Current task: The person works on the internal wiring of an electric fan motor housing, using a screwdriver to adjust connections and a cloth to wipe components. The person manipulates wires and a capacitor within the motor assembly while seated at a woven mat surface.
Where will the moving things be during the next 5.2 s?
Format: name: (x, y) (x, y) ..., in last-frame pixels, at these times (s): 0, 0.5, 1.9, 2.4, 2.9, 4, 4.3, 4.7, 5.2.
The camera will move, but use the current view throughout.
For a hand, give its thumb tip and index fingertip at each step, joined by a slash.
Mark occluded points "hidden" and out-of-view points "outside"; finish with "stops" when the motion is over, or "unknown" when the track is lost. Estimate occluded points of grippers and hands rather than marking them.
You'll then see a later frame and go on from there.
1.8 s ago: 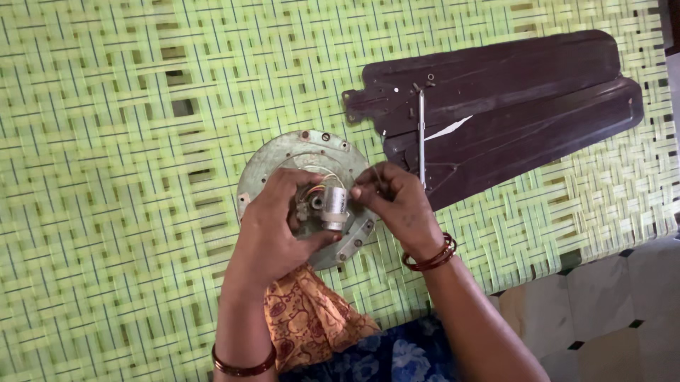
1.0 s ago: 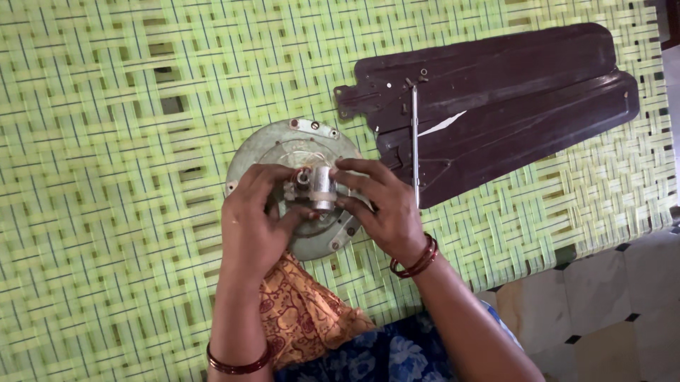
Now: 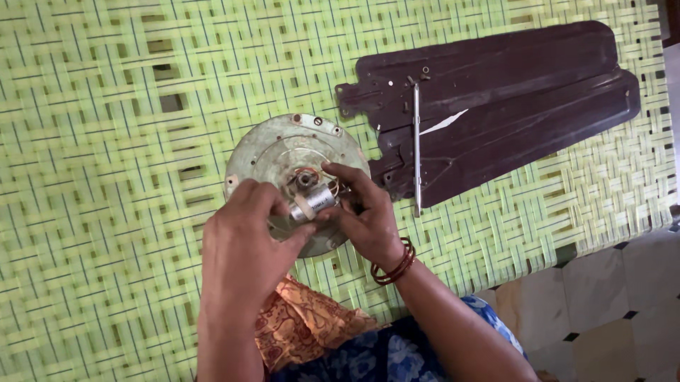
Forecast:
silver cylindrical capacitor: (312, 203) (315, 206) (316, 209) (313, 207) (309, 207) (332, 212) (330, 212) (330, 209) (331, 219)
left hand: (310, 231)/(282, 211) (314, 226)/(300, 208) (319, 219)/(304, 207) (312, 218)/(290, 213) (310, 217)/(289, 213) (318, 227)/(312, 209) (304, 219)/(288, 179) (310, 207)/(303, 175) (303, 201)/(307, 173)
right hand: (327, 216)/(327, 167) (329, 203)/(320, 178) (332, 207)/(322, 192) (302, 224)/(335, 188) (305, 218)/(325, 189) (331, 232)/(331, 185) (334, 236)/(332, 187) (335, 235)/(332, 184) (339, 241)/(332, 190)

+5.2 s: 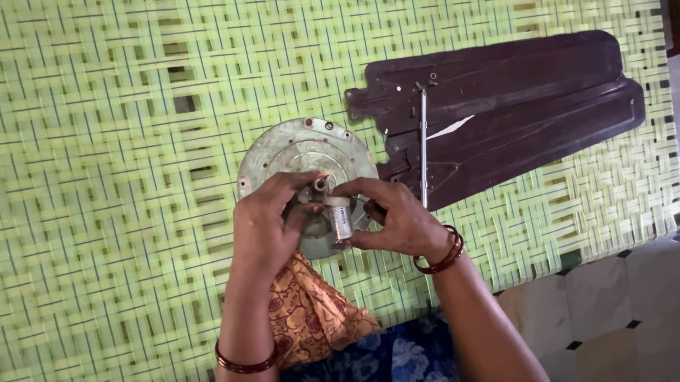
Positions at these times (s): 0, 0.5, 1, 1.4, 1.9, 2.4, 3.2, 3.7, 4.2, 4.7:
silver cylindrical capacitor: (340, 221) (341, 215) (351, 214) (331, 226) hidden hidden (333, 234) (358, 221) (372, 170) (380, 154)
small black-handled screwdriver: (373, 210) (377, 204) (380, 198) (384, 193) (374, 198) (355, 226) hidden hidden hidden hidden
left hand: (313, 202)/(318, 174) (313, 200)/(312, 174) (308, 204)/(310, 175) (310, 200)/(298, 177) (340, 223)/(293, 197) (334, 212)/(298, 204) (307, 195)/(293, 182) (308, 192)/(297, 181) (303, 186)/(293, 171) (301, 195)/(293, 177)
right hand: (347, 242)/(341, 192) (341, 226)/(349, 183) (351, 225)/(352, 189) (353, 204)/(350, 197) (347, 207)/(345, 211) (337, 243)/(338, 240) (337, 243)/(347, 244) (373, 223)/(365, 225) (375, 181)/(383, 167) (381, 166)/(393, 144)

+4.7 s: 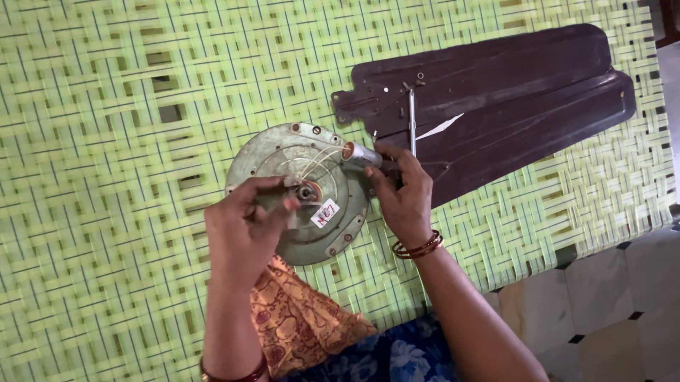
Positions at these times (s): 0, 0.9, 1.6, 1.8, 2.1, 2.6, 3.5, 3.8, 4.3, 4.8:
silver cylindrical capacitor: (363, 156) (375, 179) (334, 161) (321, 155) (300, 146) stops
small black-handled screwdriver: hidden (412, 156) (353, 186) (348, 193) (354, 190) (353, 201) (330, 245) (322, 247) (336, 234) (349, 192)
left hand: (289, 200)/(281, 182) (274, 206)/(289, 174) (272, 207)/(288, 173) (275, 209)/(288, 175) (289, 213)/(278, 192) (315, 237)/(287, 190) (295, 222)/(294, 184) (279, 220)/(290, 185) (299, 217)/(288, 198) (309, 213)/(293, 199)
right hand: (369, 168)/(379, 146) (406, 168)/(410, 139) (356, 194)/(352, 180) (351, 202)/(353, 182) (359, 196)/(357, 188) (358, 202)/(357, 200) (335, 244)/(339, 248) (323, 253)/(331, 250) (332, 234)/(336, 226) (357, 199)/(357, 189)

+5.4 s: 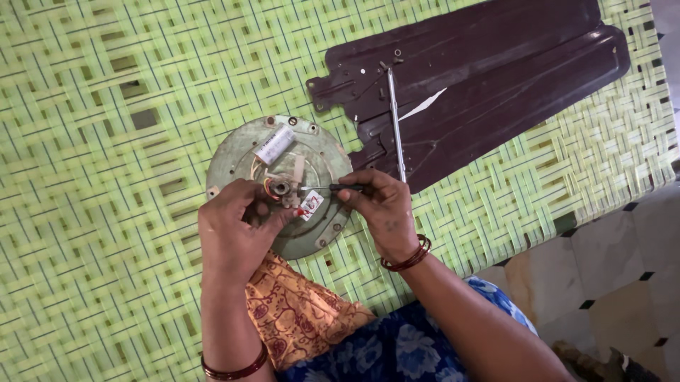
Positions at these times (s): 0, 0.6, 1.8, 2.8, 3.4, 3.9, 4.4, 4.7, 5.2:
small black-handled screwdriver: (336, 187) (334, 187) (323, 207) (323, 202) (323, 202) (320, 204) (320, 209) (320, 206) (319, 199)
left hand: (294, 213)/(269, 199) (292, 209)/(259, 176) (294, 209)/(278, 174) (292, 213)/(284, 170) stops
right hand: (343, 195)/(343, 182) (341, 193)/(345, 180) (337, 208)/(328, 212) (327, 201)/(309, 217) (325, 207)/(322, 211) (321, 204)/(317, 215) (330, 205)/(327, 224) (323, 204)/(321, 227) (318, 203)/(321, 213)

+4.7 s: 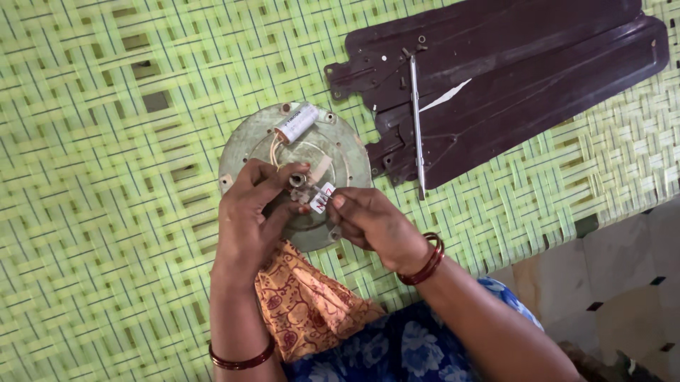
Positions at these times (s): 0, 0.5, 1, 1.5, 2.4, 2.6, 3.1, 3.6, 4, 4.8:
left hand: (297, 207)/(300, 164) (295, 203)/(300, 161) (295, 204)/(299, 161) (298, 205)/(300, 162) (299, 205)/(304, 162) (296, 206)/(303, 162) (302, 204)/(264, 144) (298, 205)/(283, 161) stops
right hand: (337, 198)/(334, 221) (332, 196)/(335, 207) (337, 200)/(334, 190) (333, 202)/(334, 196) (340, 201)/(339, 194) (355, 208)/(348, 208) (349, 206)/(340, 192) (341, 205)/(340, 189) (334, 206)/(340, 200) (337, 198)/(348, 217)

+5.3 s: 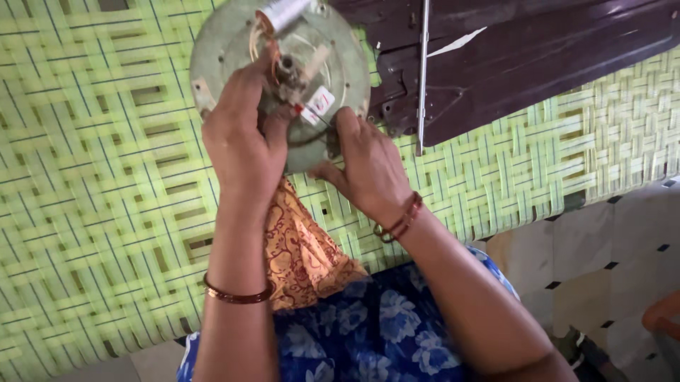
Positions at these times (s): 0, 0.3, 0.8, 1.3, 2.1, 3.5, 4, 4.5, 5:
round grey-green fan motor housing: (280, 81) (277, 71) (280, 60) stops
small black-handled screwdriver: (328, 126) (343, 121) (335, 78) (340, 90) (340, 92) (333, 116) (333, 118) (334, 119) (344, 121)
left hand: (289, 100)/(270, 46) (283, 97)/(264, 51) (286, 90)/(263, 49) (292, 87)/(266, 53) (293, 88)/(270, 58) (291, 91)/(270, 71) (293, 90)/(273, 74) (291, 96)/(276, 79) (303, 98)/(290, 85)
right hand: (307, 171)/(337, 133) (318, 137)/(343, 119) (335, 87)/(334, 80) (348, 96)/(341, 94) (340, 100)/(335, 85) (326, 119)/(349, 127) (323, 119)/(344, 131) (324, 120)/(347, 133) (339, 119)/(356, 130)

